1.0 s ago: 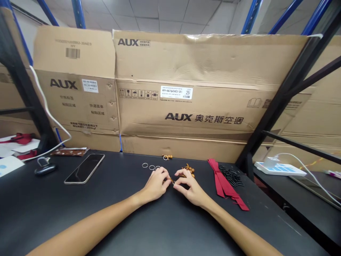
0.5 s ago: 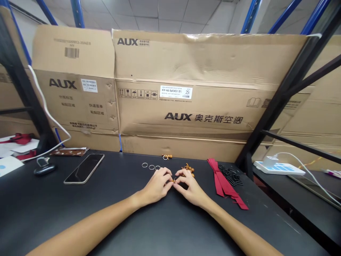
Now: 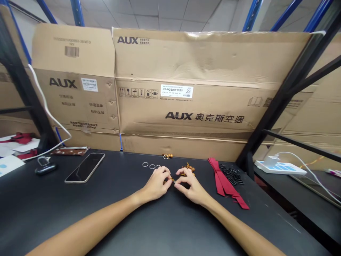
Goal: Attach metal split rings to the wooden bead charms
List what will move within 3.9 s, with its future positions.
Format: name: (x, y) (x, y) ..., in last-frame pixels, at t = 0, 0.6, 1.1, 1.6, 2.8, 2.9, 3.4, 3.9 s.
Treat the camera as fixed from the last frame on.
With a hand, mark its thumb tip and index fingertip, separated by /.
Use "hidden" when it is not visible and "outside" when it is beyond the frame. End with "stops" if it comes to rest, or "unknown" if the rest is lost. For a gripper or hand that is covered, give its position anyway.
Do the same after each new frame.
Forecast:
wooden bead charm: (172, 180) (169, 176) (168, 177) (155, 165) (169, 179) (175, 184) (177, 178) (181, 170)
metal split ring: (174, 182) (174, 181) (179, 178) (179, 174) (174, 176) (173, 176) hidden hidden
left hand: (171, 180)/(171, 183) (168, 177)/(169, 180) (167, 178)/(166, 177) (156, 167)/(158, 163) (171, 182)/(174, 176) (175, 187)/(176, 176) (168, 174)/(163, 175) (169, 168)/(169, 160)
right hand: (175, 185)/(175, 187) (176, 184)/(177, 188) (182, 179)/(180, 180) (183, 175)/(181, 172) (178, 181)/(175, 174) (179, 180)/(174, 174) (179, 180)/(178, 179) (183, 172)/(179, 168)

